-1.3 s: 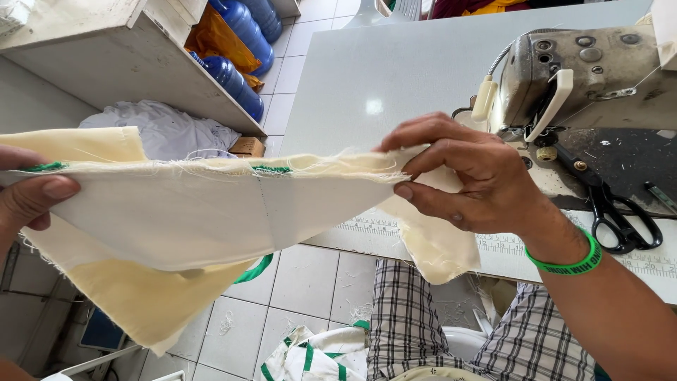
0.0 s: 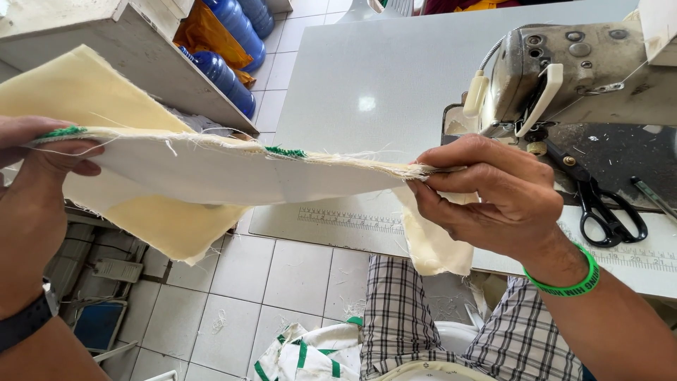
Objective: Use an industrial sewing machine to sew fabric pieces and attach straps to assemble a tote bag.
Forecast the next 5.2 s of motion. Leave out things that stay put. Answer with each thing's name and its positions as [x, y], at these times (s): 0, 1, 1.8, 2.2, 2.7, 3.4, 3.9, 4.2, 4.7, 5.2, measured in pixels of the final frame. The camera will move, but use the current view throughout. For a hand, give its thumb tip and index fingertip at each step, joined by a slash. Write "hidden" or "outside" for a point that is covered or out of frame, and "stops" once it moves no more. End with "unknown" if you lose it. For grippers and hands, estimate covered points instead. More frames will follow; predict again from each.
cream and white fabric tote panel with green strap: [190, 180] [321, 179] [355, 159] [353, 160] [362, 157] [368, 165] stops
left hand: [51, 146]/[84, 141] [405, 125]/[404, 111] [439, 170]/[440, 135] [439, 168]/[439, 148] [444, 174]/[453, 139] [428, 159]/[457, 140] [417, 149]/[445, 150] [437, 144]/[450, 149] [444, 148]/[447, 143] [475, 184]/[465, 130]
right hand: [411, 183]/[435, 187] [425, 278]/[424, 263] [437, 259]/[433, 250] [438, 264]/[437, 255] [438, 261]/[435, 256] [446, 261]/[447, 247] [447, 264]/[448, 250] [447, 267]/[448, 252] [449, 268]/[450, 251] [458, 262]/[460, 245]

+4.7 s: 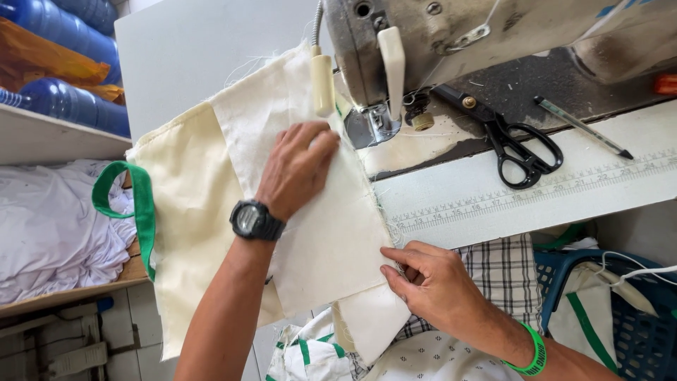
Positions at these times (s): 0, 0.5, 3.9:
cream and white fabric tote panel with green strap: [259, 199] [266, 198] [258, 182]
left hand: [334, 146]/[335, 140] [380, 174]/[349, 115] [386, 162]/[355, 113]
right hand: [384, 272]/[381, 251] [391, 262]/[388, 240] outside/[676, 121]

